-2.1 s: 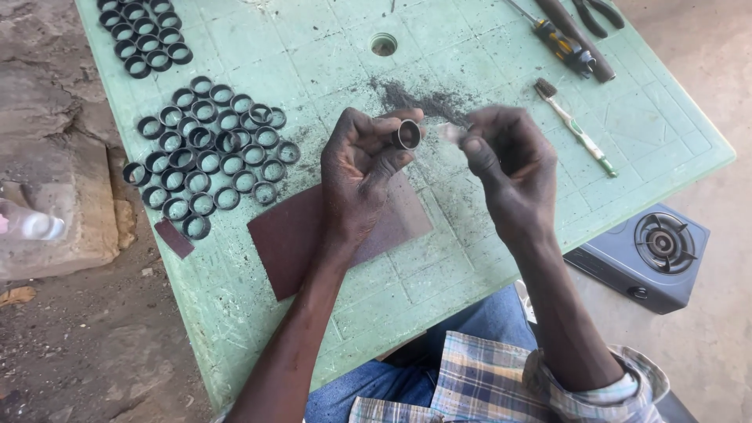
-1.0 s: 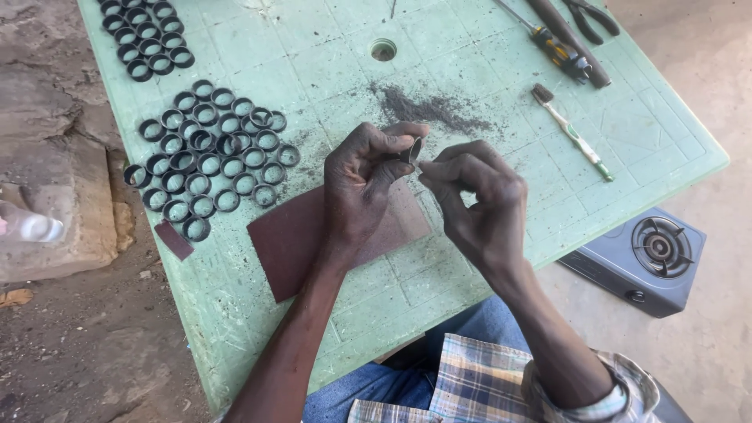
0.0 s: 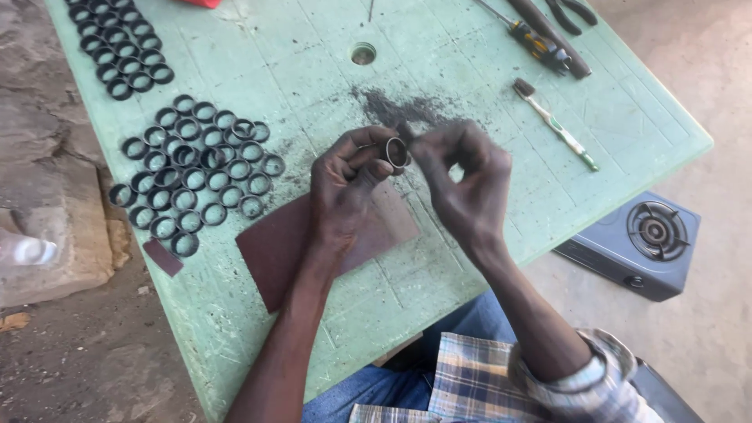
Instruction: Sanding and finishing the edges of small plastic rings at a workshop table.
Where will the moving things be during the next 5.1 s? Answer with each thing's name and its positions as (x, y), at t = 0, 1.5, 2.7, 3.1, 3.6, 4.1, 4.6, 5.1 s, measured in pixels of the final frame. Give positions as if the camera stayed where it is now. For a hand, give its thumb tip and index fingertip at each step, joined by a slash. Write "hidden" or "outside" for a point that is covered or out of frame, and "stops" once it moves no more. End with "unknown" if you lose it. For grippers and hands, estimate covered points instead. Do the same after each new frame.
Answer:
black plastic ring: (396, 153) (397, 154) (400, 154) (395, 151) (367, 163) (223, 120) (61, 8) (123, 64)
small metal blade: (407, 132) (409, 144) (431, 122) (430, 115) (428, 108) (425, 113) (429, 111) (435, 105)
left hand: (393, 165)/(392, 137) (400, 169)/(397, 139) (404, 170)/(391, 129) (395, 163)/(389, 124) (365, 165)/(379, 137) (232, 124)/(225, 100) (80, 24)/outside (129, 82)/(114, 37)
right hand: (416, 148)/(425, 153) (429, 148)/(426, 144) (442, 136)/(454, 150) (422, 152)/(427, 154) (441, 119)/(450, 128) (432, 127)/(440, 136) (436, 125)/(444, 132) (441, 118)/(450, 123)

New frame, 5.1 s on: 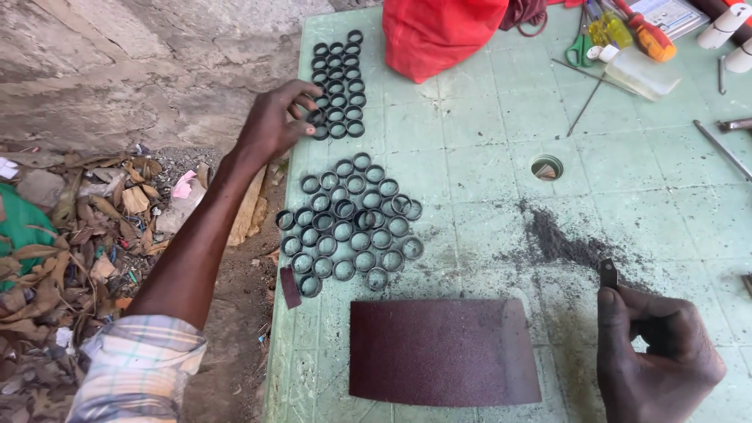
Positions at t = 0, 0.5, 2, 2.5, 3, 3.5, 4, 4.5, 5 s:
small metal blade: (607, 275) (611, 273) hidden hidden hidden hidden hidden (612, 340) (612, 340)
black plastic ring: (411, 248) (411, 248) (575, 332) (594, 329) (580, 330) (546, 356) (535, 352) (544, 378) (537, 306)
left hand: (312, 131)/(319, 96) (307, 135)/(304, 93) (578, 372)/(573, 374) (558, 317)/(550, 306) (510, 412)/(492, 299) (518, 396)/(510, 315) (510, 386)/(504, 315) (518, 392)/(509, 316) (518, 381)/(509, 309)
right hand: (610, 294)/(620, 304) (614, 293)/(623, 302) (591, 364)/(580, 314) (610, 365)/(603, 325) (595, 362)/(587, 323) (547, 371)/(538, 351) (534, 362)/(538, 352) (542, 377)/(543, 357) (544, 320)/(551, 303)

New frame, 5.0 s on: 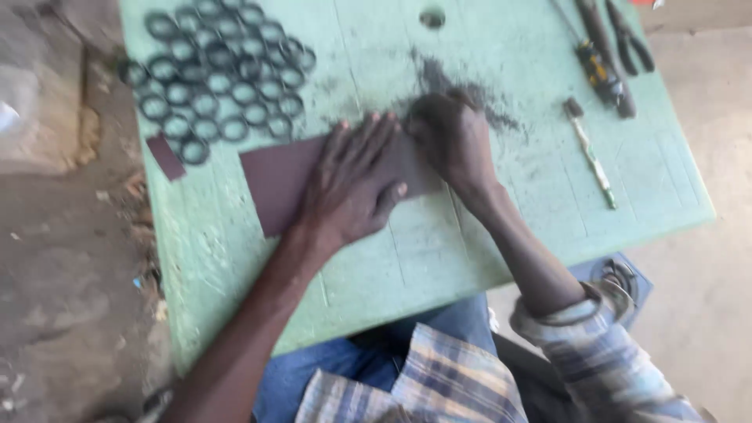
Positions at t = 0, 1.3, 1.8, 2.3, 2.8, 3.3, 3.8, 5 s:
black plastic ring: (414, 123) (411, 132) (424, 173) (419, 159) (407, 121) (410, 155) (422, 174) (427, 170)
left hand: (402, 183)/(391, 125) (407, 181)/(396, 126) (402, 178)/(387, 120) (403, 173)/(394, 120) (396, 171)/(387, 117) (392, 169)/(379, 112) (397, 169)/(381, 114) (399, 168)/(383, 113)
right hand: (420, 128)/(425, 113) (422, 150)/(417, 138) (428, 180)/(427, 160) (412, 154)/(413, 135) (409, 138)/(414, 122) (408, 163)/(412, 143) (419, 180)/(418, 165) (430, 176)/(420, 156)

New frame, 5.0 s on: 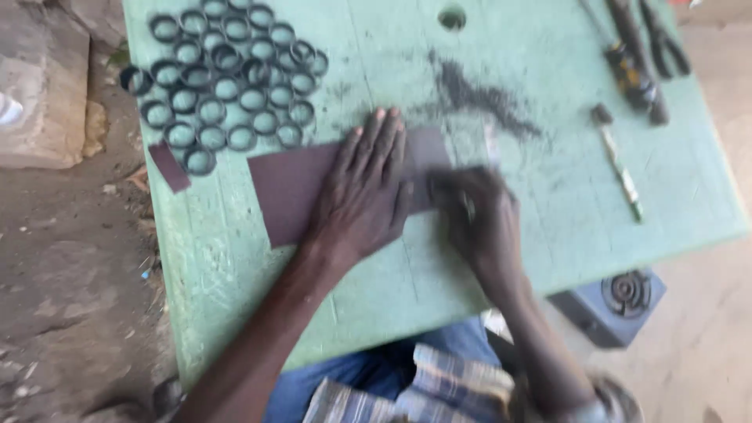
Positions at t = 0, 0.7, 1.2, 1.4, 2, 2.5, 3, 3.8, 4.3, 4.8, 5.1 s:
black plastic ring: (437, 186) (433, 198) (432, 192) (420, 139) (439, 200) (428, 159) (427, 130) (433, 168) (461, 133) (494, 147) (488, 148)
right hand: (440, 192)/(431, 172) (440, 196)/(429, 177) (433, 193)/(430, 181) (424, 148)/(416, 129) (439, 203)/(433, 187) (432, 168)/(428, 152) (427, 138)/(426, 122) (424, 172)/(436, 160) (474, 132)/(455, 127) (527, 145)/(484, 124) (514, 148)/(481, 139)

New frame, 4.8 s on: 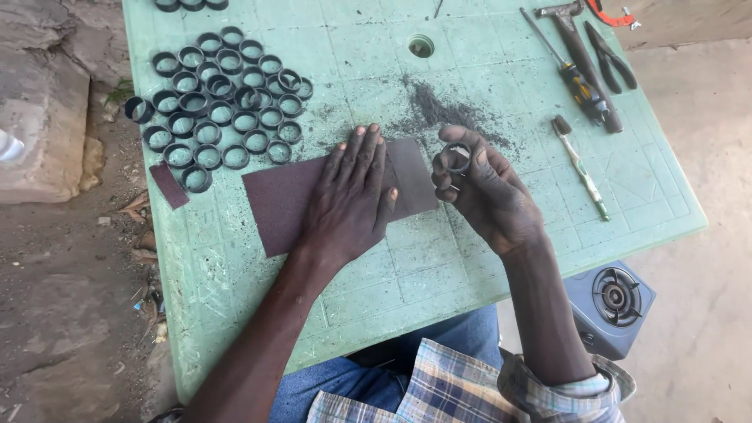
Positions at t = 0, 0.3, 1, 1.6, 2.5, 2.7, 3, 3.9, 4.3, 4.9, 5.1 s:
black plastic ring: (456, 157) (451, 159) (412, 203) (393, 150) (414, 186) (419, 172) (418, 188) (396, 149) (405, 162) (415, 189) (406, 171)
right hand: (481, 153)/(446, 140) (472, 157)/(445, 152) (410, 214)/(409, 195) (406, 163)/(397, 148) (422, 196)/(412, 185) (427, 177)/(408, 166) (436, 189)/(413, 175) (419, 159)/(401, 146) (409, 178)/(404, 165) (413, 195)/(410, 187) (404, 173)/(405, 164)

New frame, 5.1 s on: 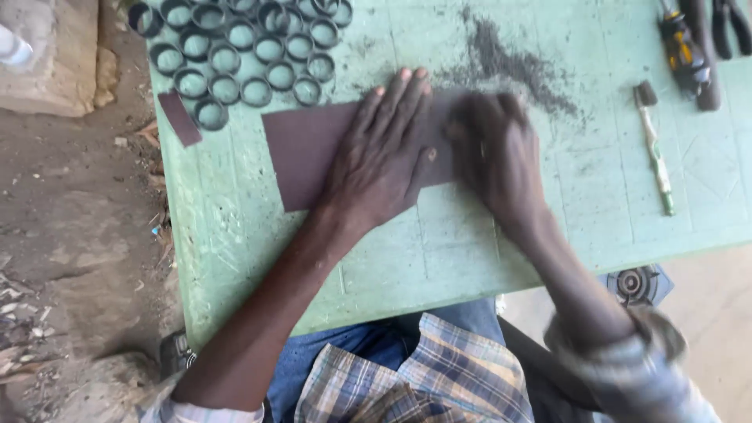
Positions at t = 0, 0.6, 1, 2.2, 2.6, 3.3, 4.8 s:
black plastic ring: (459, 123) (464, 135) (450, 93) (456, 76) (461, 101) hidden hidden
left hand: (431, 146)/(421, 85) (430, 142)/(422, 82) (429, 138)/(419, 76) (434, 133)/(421, 68) (430, 130)/(420, 67) (425, 126)/(415, 64) (426, 140)/(417, 80)
right hand: (456, 125)/(460, 113) (454, 132)/(464, 123) (449, 119)/(462, 109) (446, 86)/(465, 87) (447, 103)/(465, 105) (443, 88)/(460, 85) (437, 132)/(451, 130)

